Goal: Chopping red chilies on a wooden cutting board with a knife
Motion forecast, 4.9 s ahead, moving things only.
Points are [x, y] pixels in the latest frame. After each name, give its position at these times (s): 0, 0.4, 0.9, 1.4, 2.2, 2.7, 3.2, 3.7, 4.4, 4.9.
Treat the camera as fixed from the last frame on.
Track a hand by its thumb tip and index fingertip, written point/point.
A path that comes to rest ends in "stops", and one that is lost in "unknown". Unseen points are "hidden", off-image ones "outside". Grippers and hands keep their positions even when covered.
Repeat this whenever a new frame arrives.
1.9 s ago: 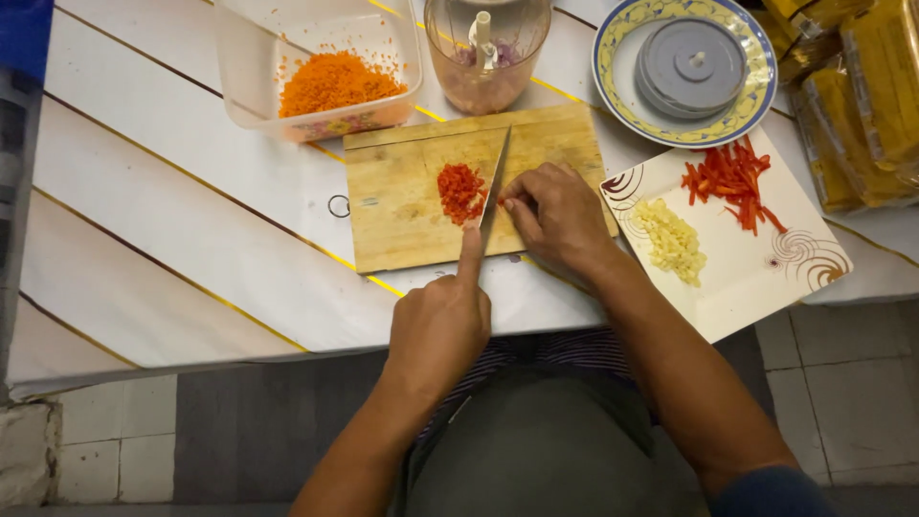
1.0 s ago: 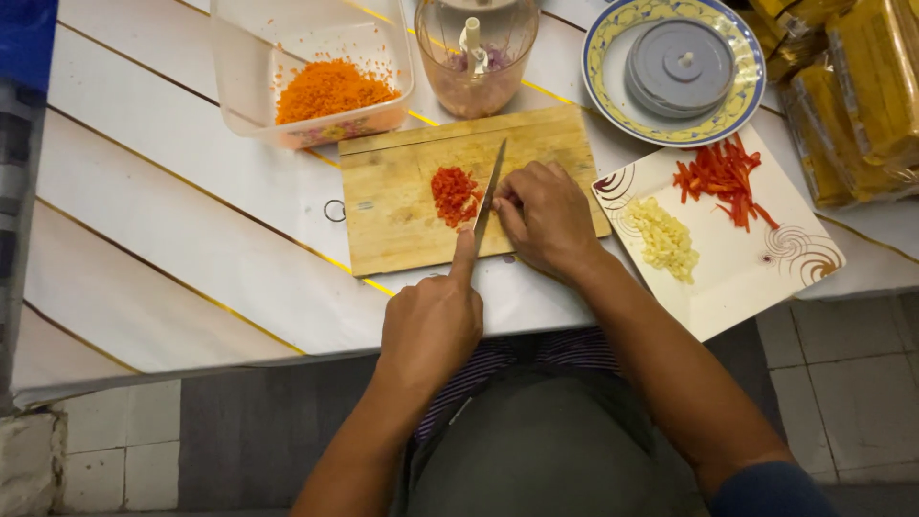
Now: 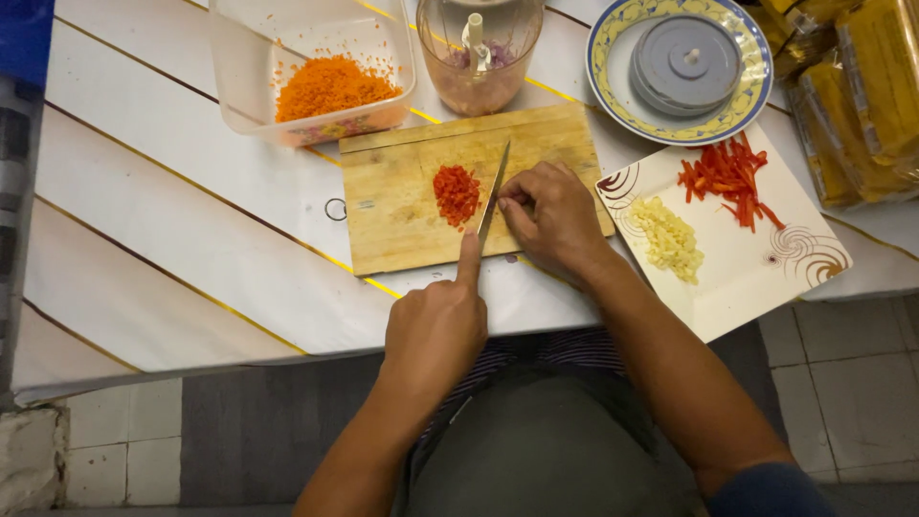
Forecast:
kitchen knife with black handle: [481, 241] [454, 246] [425, 242] [412, 237] [400, 239] [363, 249] [296, 278] [349, 292] [369, 259] [382, 291]
left hand: [463, 300]/[468, 236] [444, 289]/[437, 233] [422, 285]/[418, 239] [382, 254]/[411, 229] [372, 253]/[402, 231] [338, 264]/[362, 247] [265, 326]/[291, 275] [339, 325]/[353, 287] [338, 280]/[365, 258] [376, 317]/[378, 258]
right hand: [502, 204]/[503, 197] [490, 204]/[490, 196] [493, 191]/[486, 167] [500, 205]/[484, 195] [435, 259]/[422, 219] [437, 249]/[427, 202] [462, 213]/[441, 175] [456, 199]/[464, 199] [482, 203]/[478, 179] [417, 323]/[398, 258]

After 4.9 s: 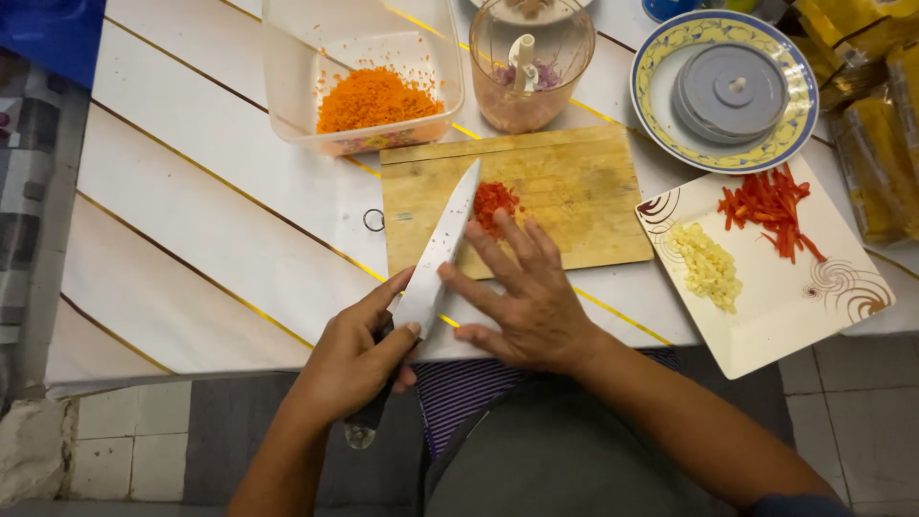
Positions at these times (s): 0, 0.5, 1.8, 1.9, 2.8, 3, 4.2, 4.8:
kitchen knife with black handle: [419, 302] [422, 309] [419, 284] [422, 291] [427, 292] [429, 286] [462, 296] [478, 299]
left hand: [414, 328]/[415, 267] [416, 339]/[416, 280] [423, 316]/[405, 265] [424, 321]/[408, 270] [429, 324]/[414, 273] [431, 320]/[416, 266] [450, 328]/[454, 266] [472, 327]/[467, 267]
right hand: [457, 336]/[440, 270] [456, 290]/[458, 207] [761, 226]/[813, 186] [745, 226]/[811, 172] [758, 216]/[766, 200] [757, 220]/[782, 190] [732, 220]/[781, 168] [761, 212]/[764, 195]

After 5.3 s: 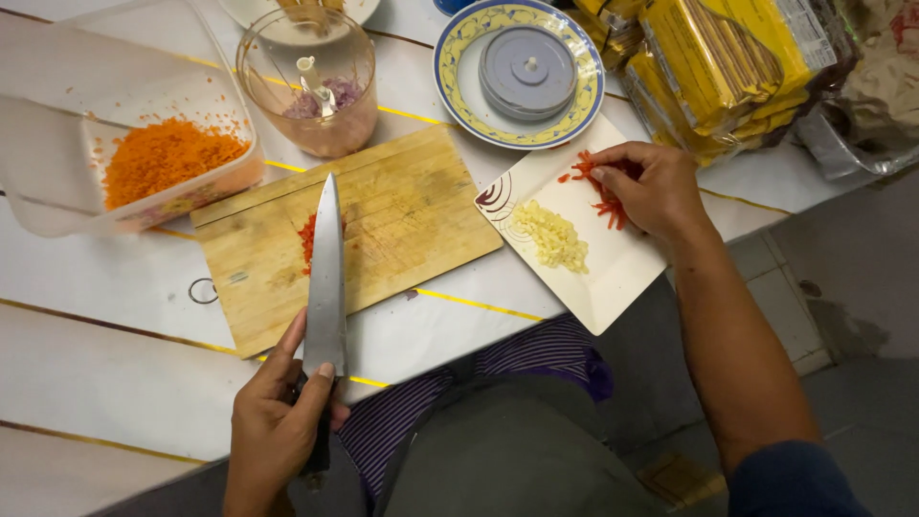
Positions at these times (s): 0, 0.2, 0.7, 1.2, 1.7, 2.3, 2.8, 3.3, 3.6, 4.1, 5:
kitchen knife with black handle: [324, 333] [323, 333] [324, 334] [319, 334] [315, 334] stops
large bunch of red chili strips: [600, 171] [600, 169] [590, 177] [618, 154] [610, 149] [367, 226] [387, 223] stops
small bunch of red chili strips: hidden hidden hidden [613, 206] [613, 206] [613, 206] [613, 206] [613, 206] [613, 206] [620, 203] [576, 174]
left hand: [329, 368]/[305, 308] [327, 366]/[303, 306] [328, 366]/[304, 306] [326, 369]/[297, 310] [319, 368]/[294, 311] [312, 364]/[284, 307] [314, 363]/[287, 305] stops
right hand: [594, 170]/[590, 160] [586, 174]/[581, 157] [582, 186]/[579, 165] [614, 160]/[613, 143] [610, 154]/[608, 136] [370, 236]/[354, 225] [404, 236]/[398, 204] [423, 216]/[390, 192] [458, 215]/[434, 198] [598, 219]/[623, 188] [581, 181]/[580, 169]

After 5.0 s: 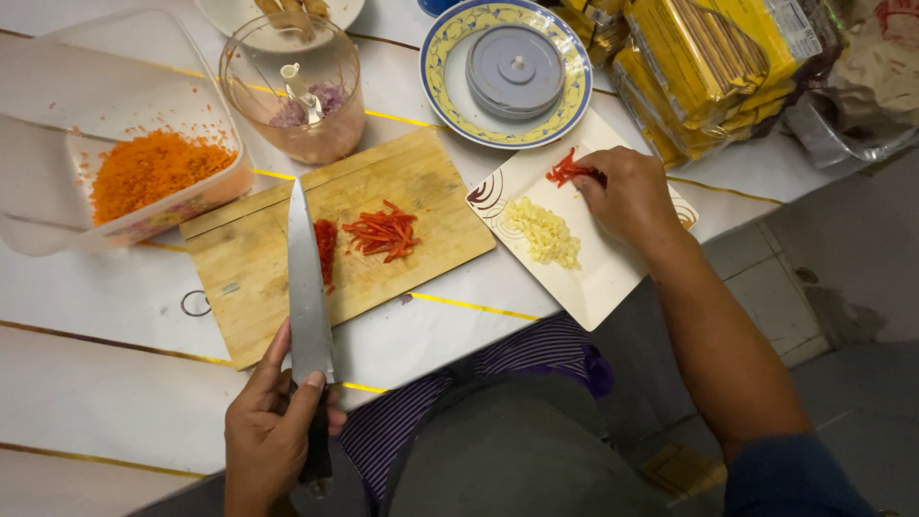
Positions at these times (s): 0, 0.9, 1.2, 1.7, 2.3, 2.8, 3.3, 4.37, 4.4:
small bunch of red chili strips: [570, 171] [453, 174] [374, 219] [390, 210] stops
few red chili strips: [574, 177] [574, 177] [574, 177] [574, 177] [555, 174] [565, 177] [575, 181] [556, 170] [555, 170]
right hand: [576, 178]/[574, 166] [448, 188]/[439, 175] [370, 228]/[363, 210] [383, 216]/[380, 218] [565, 183]/[551, 160] [548, 173]/[538, 155] [616, 202]/[616, 153] [565, 174]/[557, 152] [566, 170]/[557, 152]

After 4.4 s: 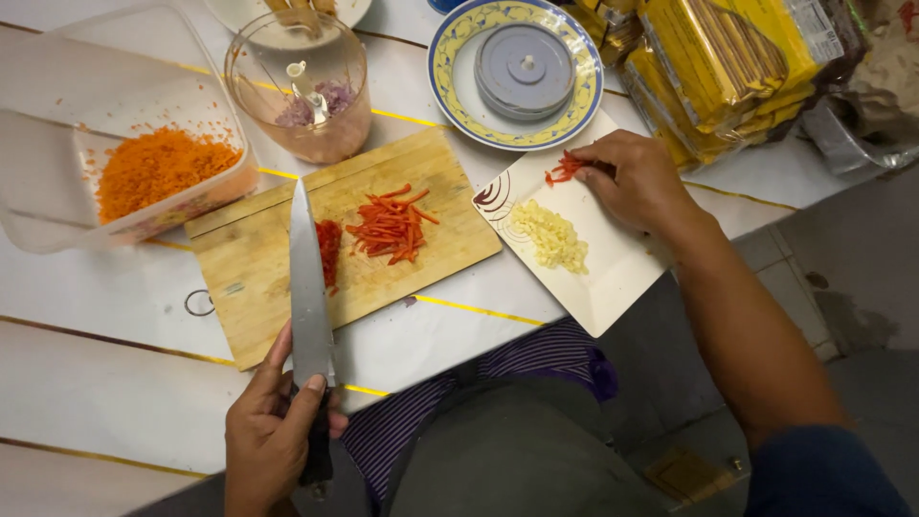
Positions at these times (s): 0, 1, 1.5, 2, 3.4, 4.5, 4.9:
few red chili strips: [566, 169] [580, 175] [569, 174] [578, 176] [580, 178] [602, 182] [591, 179]
right hand: [577, 170]/[568, 151] [579, 197]/[569, 156] [572, 173]/[565, 167] [594, 166]/[589, 159] [596, 186]/[600, 159] [592, 193]/[592, 172] [599, 184]/[595, 174]

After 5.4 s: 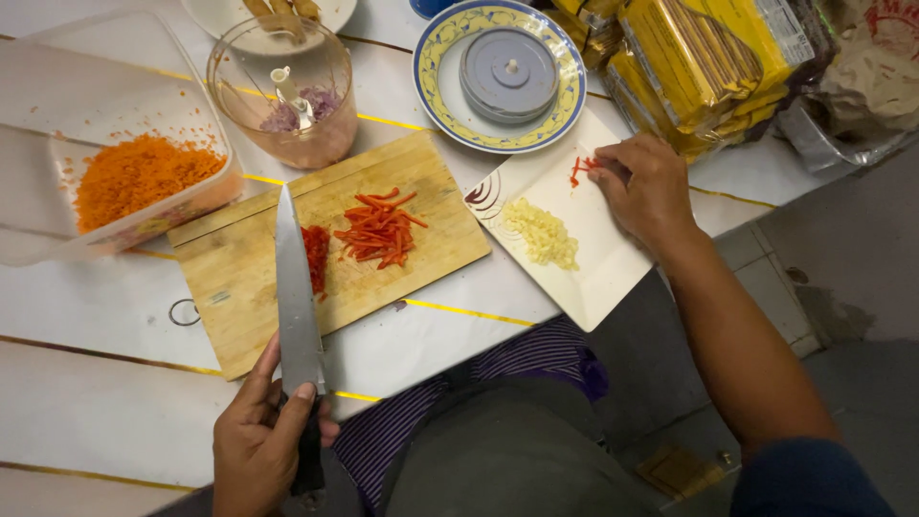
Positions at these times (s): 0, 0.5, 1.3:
few red chili strips: [584, 168] [588, 160] [606, 161]
right hand: [590, 171]/[599, 153] [593, 160]/[601, 145] [611, 165]/[612, 157]

